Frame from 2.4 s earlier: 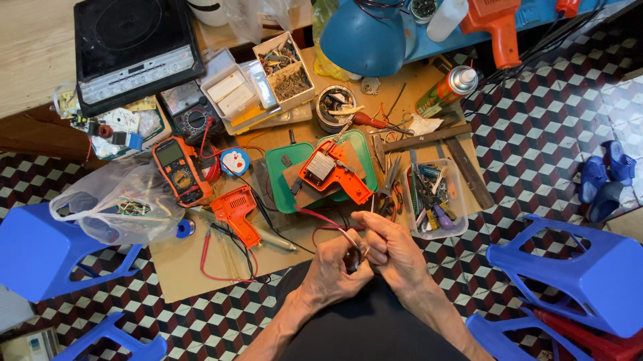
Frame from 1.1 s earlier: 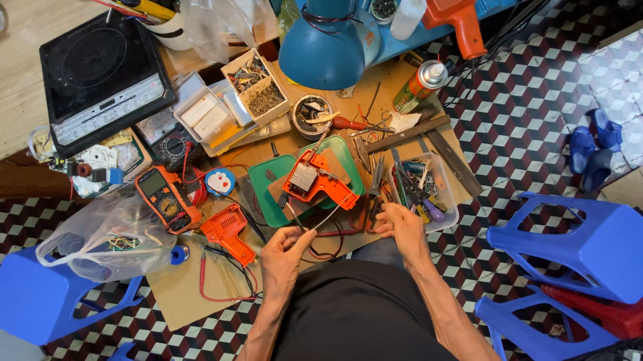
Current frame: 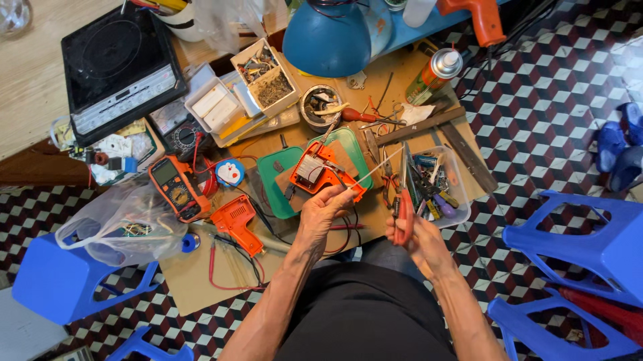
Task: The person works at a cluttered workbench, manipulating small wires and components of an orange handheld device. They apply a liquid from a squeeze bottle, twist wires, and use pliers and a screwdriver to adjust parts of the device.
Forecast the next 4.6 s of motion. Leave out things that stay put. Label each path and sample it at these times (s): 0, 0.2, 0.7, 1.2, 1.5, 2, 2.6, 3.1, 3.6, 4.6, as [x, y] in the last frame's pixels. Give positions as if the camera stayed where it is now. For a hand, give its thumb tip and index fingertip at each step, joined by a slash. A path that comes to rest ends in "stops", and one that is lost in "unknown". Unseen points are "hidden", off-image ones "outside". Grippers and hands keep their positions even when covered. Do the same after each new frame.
red-handled scissors: [404, 201] [420, 224] [418, 222] [421, 223] [429, 226] [428, 226] [443, 178] stops
thin white sleeve tubing: [376, 167] [391, 155] [428, 164] [433, 165] [444, 166] [454, 159] hidden hidden hidden hidden
thin red wire: hidden hidden hidden hidden hidden hidden [343, 247] [323, 206] [337, 213] [339, 218]
left hand: [349, 193]/[353, 190] [362, 181]/[368, 176] [393, 182]/[395, 177] [400, 181]/[403, 178] [409, 181]/[411, 178] [392, 188]/[393, 186] [349, 211]/[343, 212] [343, 211]/[343, 208] [357, 208]/[358, 198] [358, 198]/[359, 194]
right hand: [402, 220]/[392, 216] [406, 236]/[402, 240] [408, 232]/[406, 237] [407, 232]/[410, 237] [415, 233]/[421, 248] [413, 236]/[420, 250] [370, 224]/[369, 214] [370, 207]/[369, 211] [369, 206]/[368, 212] [368, 195]/[368, 192]

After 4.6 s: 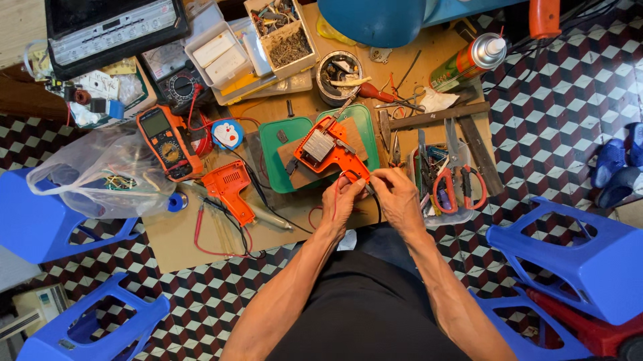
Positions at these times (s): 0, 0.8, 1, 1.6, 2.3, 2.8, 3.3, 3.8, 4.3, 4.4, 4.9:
small black trigger switch: [291, 166] [291, 166] [291, 166] [291, 166] [291, 166] [291, 166] [291, 166] [289, 169] [335, 178] [327, 173] [345, 170]
thin red wire: [336, 199] [314, 213] [314, 213] [314, 213] [314, 213] [314, 213] [326, 171] [317, 189] hidden hidden hidden
left hand: [361, 181]/[362, 177] [359, 178]/[360, 180] [358, 180]/[360, 179] [364, 179]/[364, 177] [354, 183]/[355, 179] [355, 181]/[353, 177] [315, 184]/[313, 181] [294, 171]/[284, 165] [339, 186]/[330, 177] [327, 180]/[321, 171] [340, 166]/[336, 161]
right hand: [375, 181]/[375, 177] [350, 167]/[352, 168] [348, 165]/[351, 162] [364, 152]/[366, 152] [419, 154]/[416, 159] [363, 188]/[362, 186] [361, 180]/[359, 176] stops

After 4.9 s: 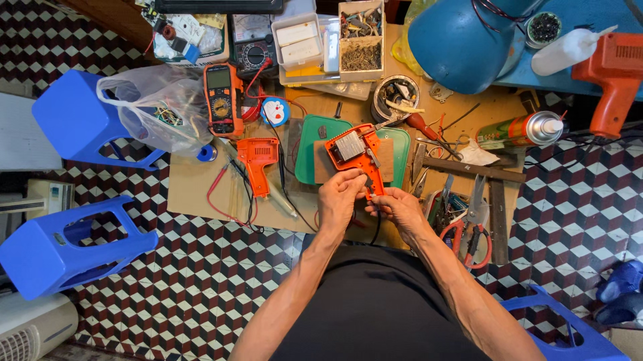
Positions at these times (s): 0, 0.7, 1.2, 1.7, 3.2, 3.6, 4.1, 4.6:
thin red wire: hidden [326, 167] [334, 168] [320, 184] [332, 178] stops
left hand: [363, 175]/[362, 169] [361, 169]/[361, 167] [359, 171]/[361, 169] [366, 179]/[364, 171] [374, 193]/[377, 199] [375, 194]/[378, 191] [377, 192]/[382, 192] [377, 192]/[383, 193]
right hand: [378, 198]/[375, 193] [377, 199]/[375, 195] [378, 198]/[375, 195] [377, 199]/[375, 195] [380, 199]/[379, 195] [389, 189]/[391, 185] [370, 171]/[376, 166] [374, 170]/[378, 167]

